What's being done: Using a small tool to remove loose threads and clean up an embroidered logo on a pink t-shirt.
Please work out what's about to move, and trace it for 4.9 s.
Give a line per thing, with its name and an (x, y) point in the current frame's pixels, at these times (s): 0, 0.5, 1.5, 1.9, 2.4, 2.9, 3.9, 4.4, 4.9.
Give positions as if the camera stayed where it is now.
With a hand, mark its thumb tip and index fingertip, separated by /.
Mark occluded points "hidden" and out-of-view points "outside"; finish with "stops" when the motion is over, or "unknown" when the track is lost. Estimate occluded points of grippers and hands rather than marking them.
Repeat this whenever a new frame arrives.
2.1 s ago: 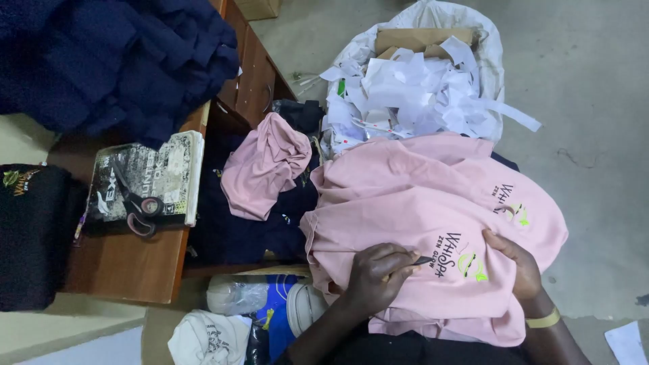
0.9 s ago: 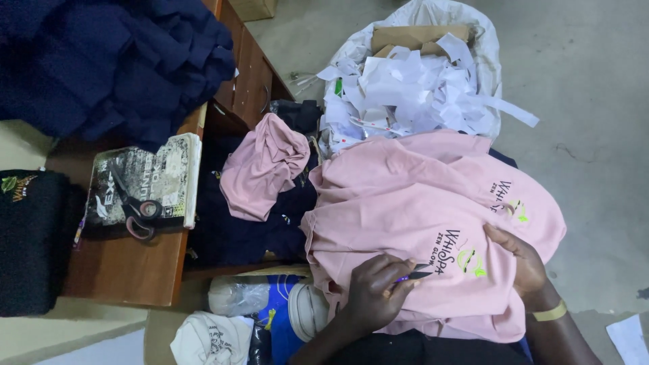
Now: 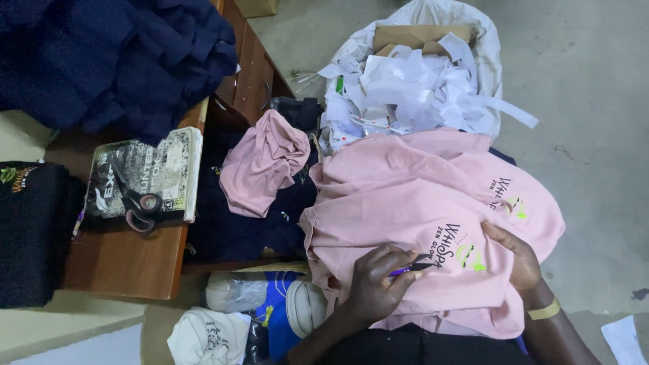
purple-handled thread snips: (411, 267) (408, 269) (415, 263) (433, 297) (424, 307) (462, 318) (431, 265) stops
left hand: (422, 271)/(417, 254) (420, 273)/(415, 257) (420, 267)/(417, 258) (448, 307)/(450, 277) (445, 300)/(452, 281) (475, 319)/(495, 291) (440, 270)/(437, 256) stops
right hand: (484, 227)/(454, 217) (485, 227)/(457, 223) (482, 231)/(458, 226) (488, 210)/(468, 190) (540, 241)/(484, 237) (503, 239)/(480, 225) (486, 273)/(480, 253) (478, 253)/(459, 242) (485, 277)/(481, 257)

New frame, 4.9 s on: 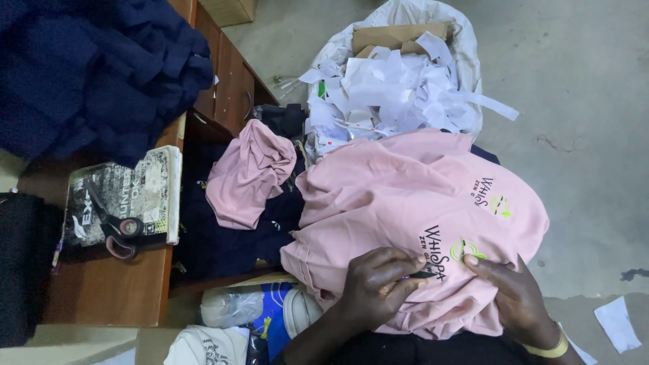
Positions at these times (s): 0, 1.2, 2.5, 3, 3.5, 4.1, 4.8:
right hand: (474, 280)/(468, 259) (467, 281)/(465, 261) (474, 286)/(469, 267) (477, 284)/(473, 267) (473, 276)/(468, 262) (472, 272)/(452, 251) (475, 287)/(472, 271)

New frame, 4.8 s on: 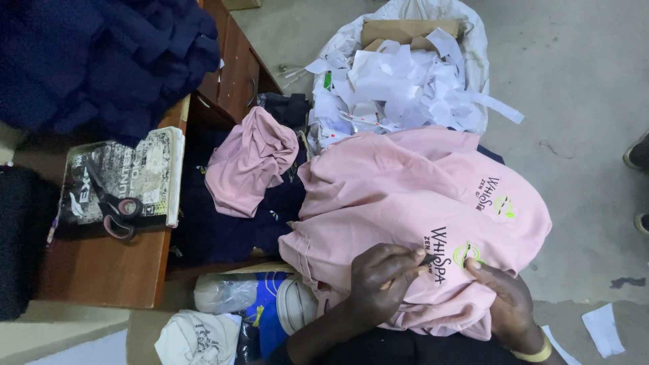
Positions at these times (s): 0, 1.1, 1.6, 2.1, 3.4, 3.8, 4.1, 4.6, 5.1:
purple-handled thread snips: (418, 263) (417, 262) (416, 262) (413, 261) (414, 262) (415, 262) (416, 262) (414, 261) (405, 259)
left hand: (425, 265)/(422, 261) (428, 264)/(420, 254) (426, 265)/(422, 256) (424, 262)/(422, 254) (423, 266)/(420, 258) (421, 266)/(420, 257) (425, 269)/(420, 260) (419, 266)/(418, 257) (420, 265)/(415, 245)
right hand: (475, 285)/(473, 269) (473, 294)/(470, 275) (472, 291)/(469, 276) (470, 298)/(471, 278) (467, 276)/(448, 256) (468, 296)/(468, 278) (465, 277)/(440, 249) (468, 293)/(468, 278) (482, 282)/(480, 266)

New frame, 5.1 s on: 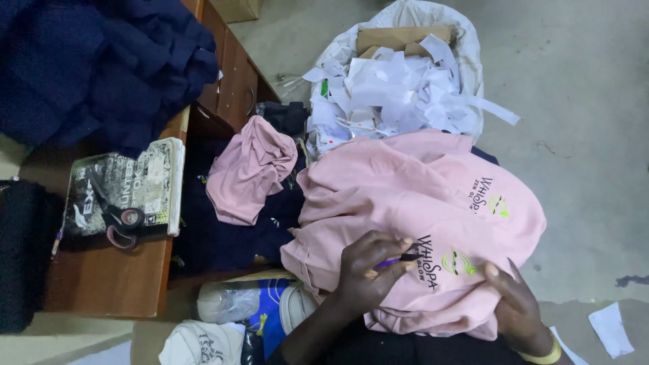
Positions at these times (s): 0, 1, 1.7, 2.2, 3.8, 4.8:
purple-handled thread snips: (400, 259) (427, 259) (415, 255) (416, 255) (419, 257) (414, 249)
pink t-shirt with embroidered logo: (398, 259) (389, 252) (377, 250) stops
left hand: (415, 264)/(409, 245) (435, 262)/(429, 246) (424, 263)/(413, 246) (424, 268)/(413, 254) (426, 265)/(414, 250) (412, 259)/(408, 240)
right hand: (478, 281)/(476, 265) (459, 251)/(451, 262) (443, 248)/(429, 260) (445, 246)/(443, 279) (451, 251)/(444, 278) (456, 243)/(437, 254)

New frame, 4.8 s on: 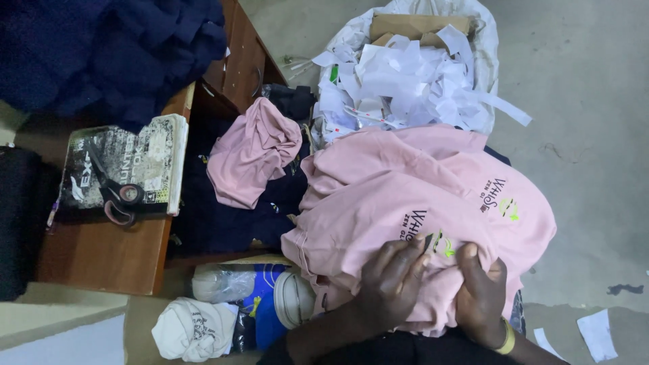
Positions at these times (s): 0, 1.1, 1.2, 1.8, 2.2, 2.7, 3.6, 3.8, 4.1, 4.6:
purple-handled thread snips: (426, 247) (432, 264) (429, 265) (433, 265) (431, 266) (434, 264) (437, 260) (438, 257) stops
pink t-shirt with embroidered logo: (387, 240) (397, 247) (399, 247) stops
left hand: (422, 257)/(421, 238) (415, 268)/(432, 261) (417, 264)/(429, 259) (417, 271)/(432, 258) (425, 271)/(431, 252) (427, 269)/(435, 255) (432, 263)/(438, 251) (432, 262)/(438, 248) (431, 261)/(436, 244) (422, 257)/(435, 250)
right hand: (468, 244)/(446, 253) (464, 244)/(458, 264) (467, 246)/(453, 257) (464, 249)/(454, 260) (462, 250)/(451, 257) (458, 253)/(451, 260) (465, 248)/(453, 252) (468, 247)/(454, 250) (469, 245)/(451, 249) (464, 247)/(447, 247)

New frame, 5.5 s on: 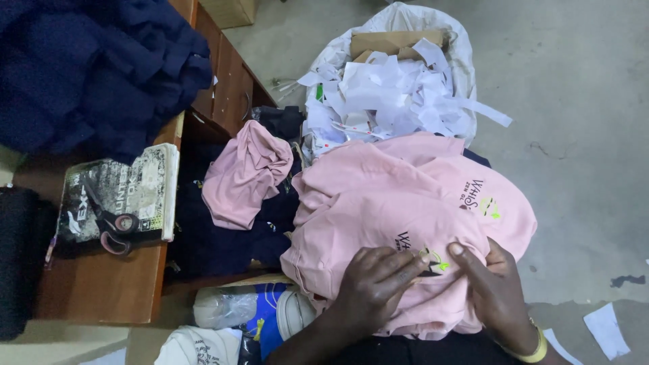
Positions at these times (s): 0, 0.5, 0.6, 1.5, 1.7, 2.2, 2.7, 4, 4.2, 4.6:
purple-handled thread snips: (423, 264) (411, 260) (411, 258) (410, 255) (411, 253) (413, 253) (423, 253) (381, 282) (322, 276) (391, 316)
pink t-shirt with embroidered logo: (385, 248) (397, 249) (396, 247) (380, 245) (380, 246) (373, 256) (299, 258) (258, 258) stops
pink t-shirt with logo and grey patch: (246, 174) (246, 174) (246, 174) (246, 174) (246, 174) (246, 174) (246, 174) (412, 182) (448, 232) (435, 253)
left hand: (411, 274)/(425, 263) (419, 271)/(423, 252) (422, 271)/(423, 253) (422, 262)/(422, 259) (421, 262)/(422, 258) (424, 257)/(429, 252) (413, 258)/(415, 260) (392, 294)/(399, 295) (337, 282)/(344, 281) (413, 327)/(424, 299)
right hand: (452, 245)/(441, 241) (450, 248)/(440, 246) (448, 249)/(439, 247) (445, 249)/(439, 249) (446, 250)/(438, 245) (449, 250)/(442, 238) (447, 195)/(438, 189) (452, 216)/(432, 218) (498, 238)/(476, 240) (500, 262)/(484, 251)

